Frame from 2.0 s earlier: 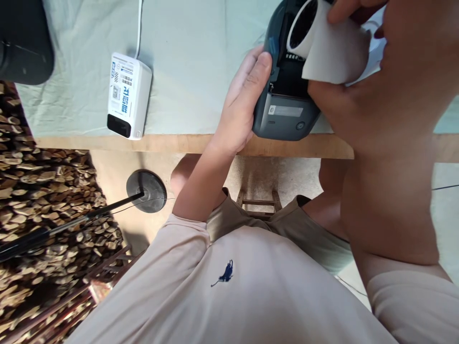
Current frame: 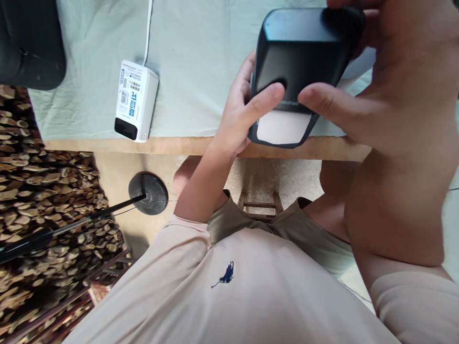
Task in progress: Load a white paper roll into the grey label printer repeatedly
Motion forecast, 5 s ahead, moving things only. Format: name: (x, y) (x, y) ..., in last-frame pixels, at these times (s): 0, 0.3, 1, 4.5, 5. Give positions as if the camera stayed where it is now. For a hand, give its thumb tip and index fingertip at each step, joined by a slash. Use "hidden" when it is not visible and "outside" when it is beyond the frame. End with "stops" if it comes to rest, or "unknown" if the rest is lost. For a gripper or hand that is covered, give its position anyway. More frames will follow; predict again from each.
white paper roll with wide core: (283, 127) (280, 133) (284, 113) hidden hidden
left hand: (253, 65)/(255, 38) (215, 62)/(240, 55) (246, 69)/(261, 77) (267, 56)/(292, 18) (274, 62)/(290, 32)
right hand: (316, 99)/(336, 1) (313, 105)/(314, 26) (343, 92)/outside unknown

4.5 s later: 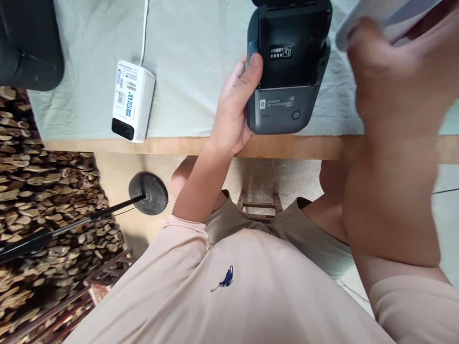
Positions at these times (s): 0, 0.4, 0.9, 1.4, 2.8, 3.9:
white paper roll with narrow core: hidden hidden (305, 64) (280, 66) (294, 88) (280, 121)
left hand: (260, 55)/(285, 16) (267, 62)/(283, 31) (228, 60)/(259, 42) (271, 72)/(274, 57) (246, 94)/(272, 44) (226, 123)/(255, 99)

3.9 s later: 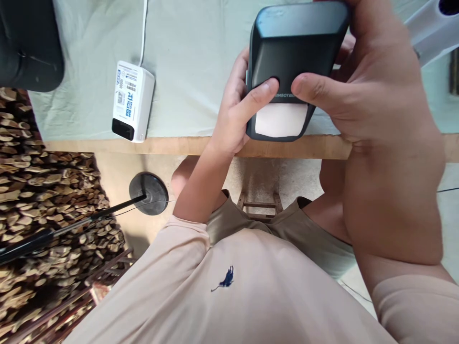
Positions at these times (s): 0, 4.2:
white paper roll with narrow core: (280, 120) (333, 101)
left hand: (226, 122)/(255, 98) (268, 65)/(276, 41)

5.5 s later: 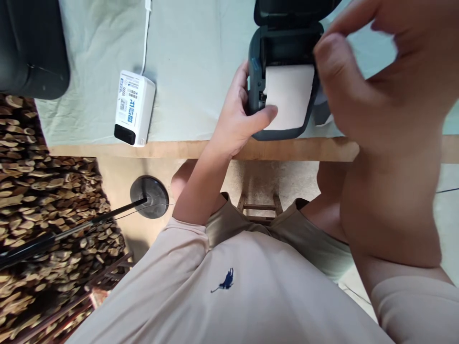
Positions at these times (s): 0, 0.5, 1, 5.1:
grey label printer: hidden (291, 82) (291, 80) (287, 93)
white paper roll with wide core: hidden (294, 98) (287, 122) (427, 77)

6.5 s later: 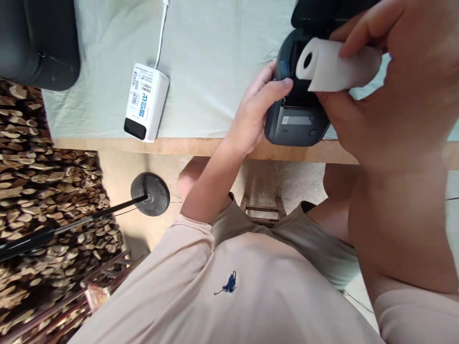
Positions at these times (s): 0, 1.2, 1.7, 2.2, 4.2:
grey label printer: (298, 94) (313, 86) (322, 87) (330, 75) (319, 83)
white paper roll with narrow core: (337, 65) (317, 97) (320, 106) hidden (306, 126)
left hand: (289, 79)/(307, 48) (303, 113)/(302, 57) (298, 116)/(319, 62) unknown
right hand: (346, 76)/(333, 51) (320, 117)/(336, 64) unknown

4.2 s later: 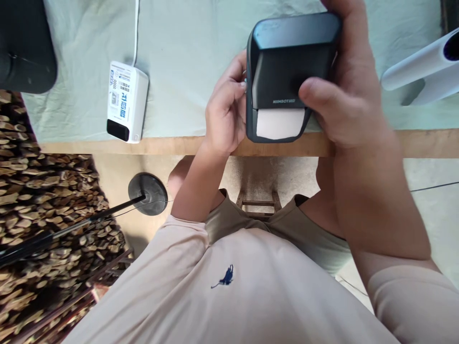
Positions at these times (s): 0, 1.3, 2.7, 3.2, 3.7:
grey label printer: (288, 78) hidden (280, 69) (283, 70) (282, 74)
white paper roll with wide core: (427, 67) (427, 67) (427, 67) outside hidden
white paper roll with narrow core: (280, 123) (289, 96) (351, 53) stops
right hand: (310, 97)/outside (299, 90)/(292, 50) (412, 49)/outside (408, 81)/outside unknown

